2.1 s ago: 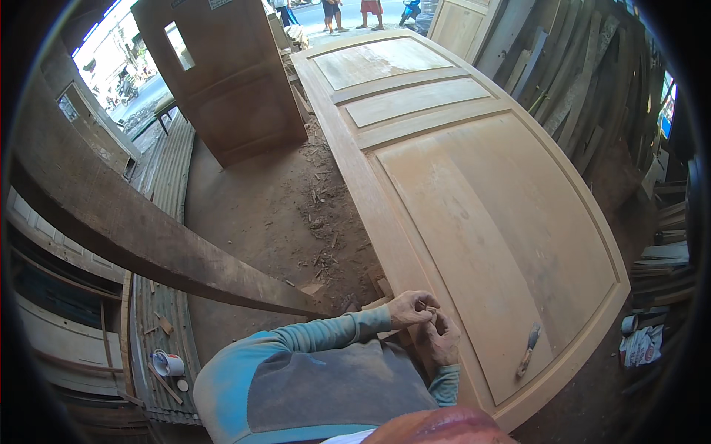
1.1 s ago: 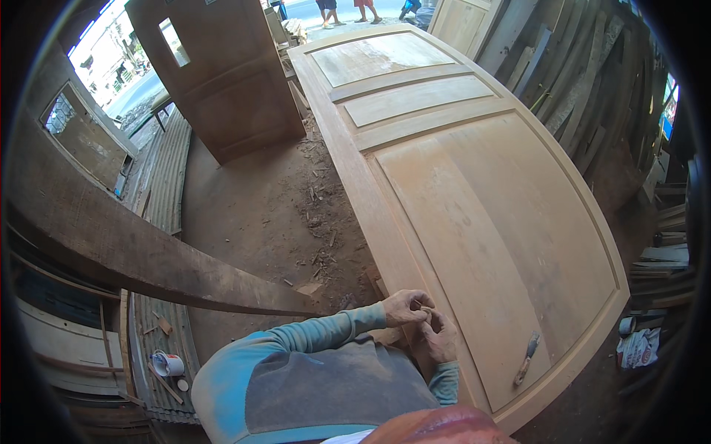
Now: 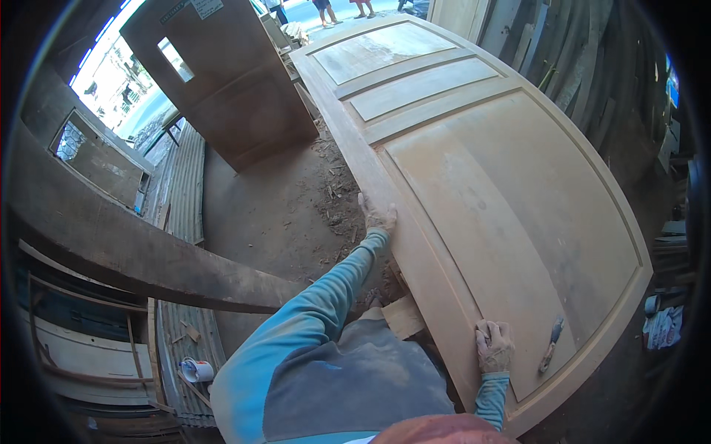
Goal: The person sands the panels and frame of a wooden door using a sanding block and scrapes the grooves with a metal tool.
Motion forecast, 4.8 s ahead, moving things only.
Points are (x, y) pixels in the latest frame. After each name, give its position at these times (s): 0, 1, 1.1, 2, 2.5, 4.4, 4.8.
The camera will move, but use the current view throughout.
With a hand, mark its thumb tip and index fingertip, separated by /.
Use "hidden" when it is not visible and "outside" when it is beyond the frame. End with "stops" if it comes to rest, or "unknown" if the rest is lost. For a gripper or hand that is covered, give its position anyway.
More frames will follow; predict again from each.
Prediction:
small sanding block with sandpaper: (483, 327) (462, 288) (458, 277) (459, 283) (446, 252) (453, 268) (467, 294)
left hand: (390, 206)/(360, 191) (376, 192)/(358, 193) (376, 191)/(357, 192) (377, 187)/(364, 193) (381, 187)/(367, 195) (378, 189)/(365, 195) (382, 193)/(368, 198)
right hand: (480, 335)/(488, 326) (457, 289)/(466, 284) (452, 280)/(461, 276) (455, 285)/(463, 284) (443, 256)/(451, 255) (448, 267)/(456, 264) (467, 299)/(474, 301)

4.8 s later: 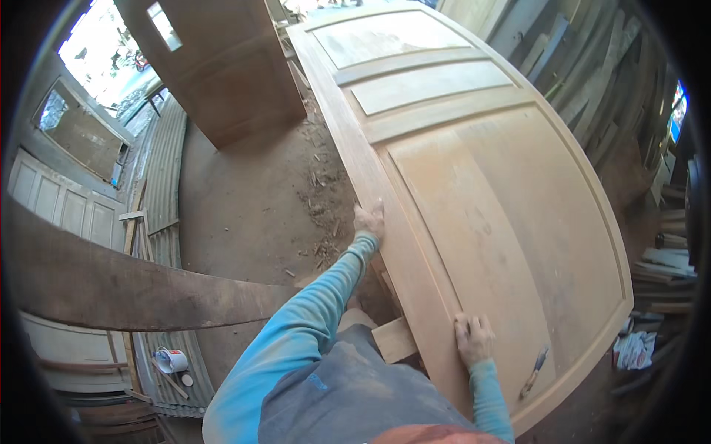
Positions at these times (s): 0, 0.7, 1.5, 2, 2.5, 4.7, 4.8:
small sanding block with sandpaper: (462, 321) (474, 351) (486, 387) (474, 349) (460, 323) (459, 311) (458, 320)
left hand: (381, 201)/(364, 202) (379, 195)/(360, 201) (358, 186)/(350, 200) (359, 187)/(352, 202) (362, 187)/(352, 199) (365, 206)/(356, 197) (368, 201)/(359, 200)
right hand: (462, 327)/(469, 329) (471, 353)/(480, 357) (482, 389)/(490, 391) (473, 351)/(478, 350) (458, 331)/(465, 330) (458, 318)/(465, 315) (455, 318)/(463, 317)

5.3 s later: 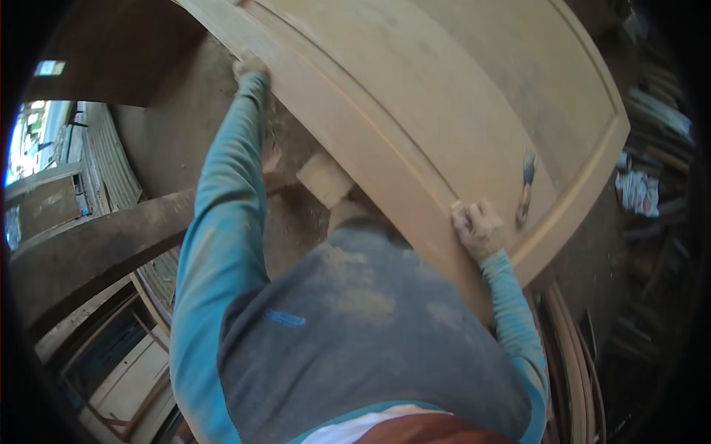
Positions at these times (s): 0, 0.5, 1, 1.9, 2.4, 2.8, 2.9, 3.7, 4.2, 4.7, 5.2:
small sanding block with sandpaper: (460, 212) (423, 172) (398, 141) (469, 235) (439, 202) (419, 165) (422, 161) (344, 185) (304, 155) (323, 165) (314, 159)
metal putty knife with wooden handle: (526, 189) (526, 189) (526, 189) (526, 189) (526, 189) (526, 189) (526, 189) (530, 177) (431, 173) (466, 218) (513, 290)
left hand: (240, 53)/(243, 67) (235, 52)/(240, 67) (221, 57)/(220, 62) (227, 55)/(223, 65) (246, 56)/(246, 70) (264, 57)/(236, 51) (305, 79)/(283, 60) (344, 183)/(347, 177) (300, 153)/(304, 146) (323, 161)/(322, 158) (312, 156)/(310, 151)
right hand: (455, 219)/(466, 221) (417, 181)/(427, 177) (391, 156)/(401, 152) (459, 234)/(468, 232) (438, 206)/(448, 207) (413, 166)/(427, 170) (415, 162)/(428, 169) (519, 187)/(536, 178) (443, 186)/(440, 174) (474, 228)/(475, 227) (523, 296)/(523, 293)

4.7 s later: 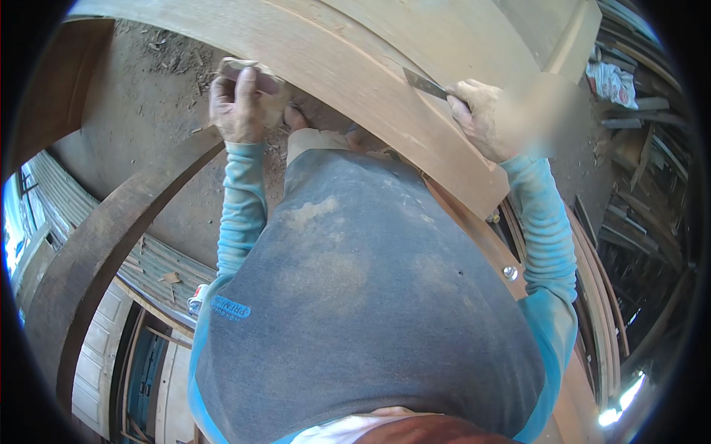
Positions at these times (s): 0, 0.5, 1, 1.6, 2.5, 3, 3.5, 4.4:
small sanding block with sandpaper: (250, 75) (239, 75) (241, 73) (247, 77) (479, 139) (442, 97) (436, 85) (368, 35)
metal putty knife with wooden handle: (441, 92) (516, 173) (492, 161) (509, 81) (496, 70) stops
left hand: (248, 71)/(246, 69) (234, 71)/(232, 68) (237, 69)/(235, 65) (245, 76)/(241, 71) (239, 34)/(211, 33) (229, 33)/(197, 31) (240, 34)/(201, 34) (220, 36)/(189, 37)
right hand: (455, 98)/(456, 99) (529, 178)/(528, 174) (506, 173)/(504, 163) (507, 82)/(515, 65) (478, 142)/(488, 135) (445, 107)/(458, 102) (439, 98)/(457, 92) (363, 39)/(387, 39)

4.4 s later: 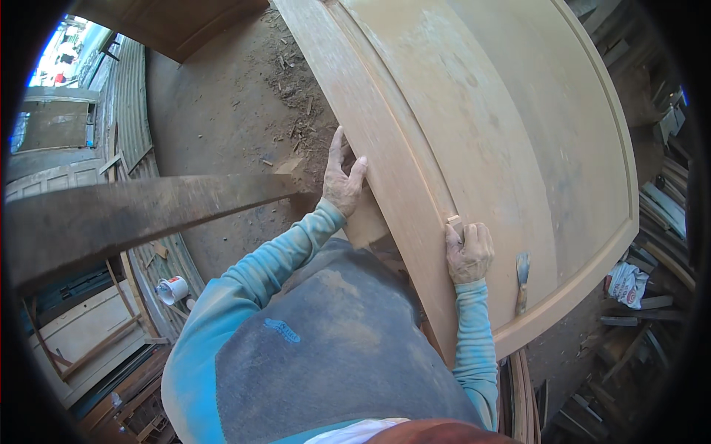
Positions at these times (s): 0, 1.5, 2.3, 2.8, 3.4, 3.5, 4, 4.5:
small sanding block with sandpaper: (455, 228) (397, 94) (337, 10) (350, 27) (356, 38) (359, 49) (353, 35) (337, 14)
left hand: (360, 151)/(335, 124) (290, 2)/(274, 8) (295, 10)/(278, 9) outside outside outside outside outside
right hand: (450, 227)/(465, 239) (388, 93)/(400, 95) (334, 15)/(347, 17) (345, 31)/(360, 30) (349, 42)/(364, 42) (351, 48)/(367, 47) (342, 30)/(357, 29) (335, 20)/(343, 12)

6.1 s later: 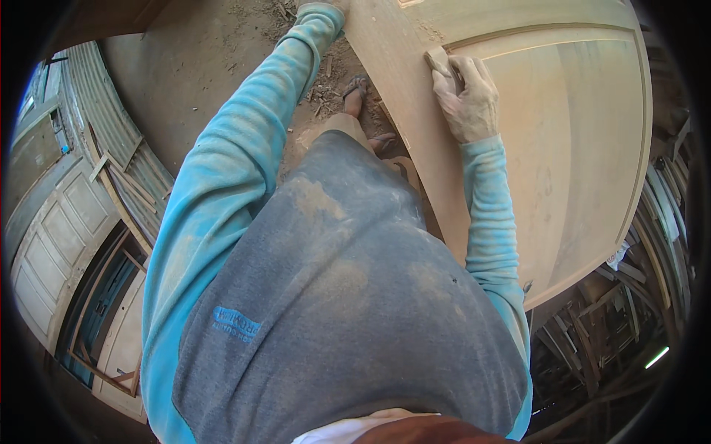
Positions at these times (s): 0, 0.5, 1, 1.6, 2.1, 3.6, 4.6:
small sanding block with sandpaper: (441, 63) (444, 66) (440, 64) (451, 78) (472, 153) (484, 215) (492, 282)
left hand: outside outside outside outside outside outside (378, 44)/(331, 46)
right hand: (440, 75)/(449, 65) (443, 78)/(454, 67) (439, 75)/(448, 64) (449, 94)/(459, 89) (467, 156)/(479, 151) (481, 222)/(489, 216) (488, 286)/(498, 283)

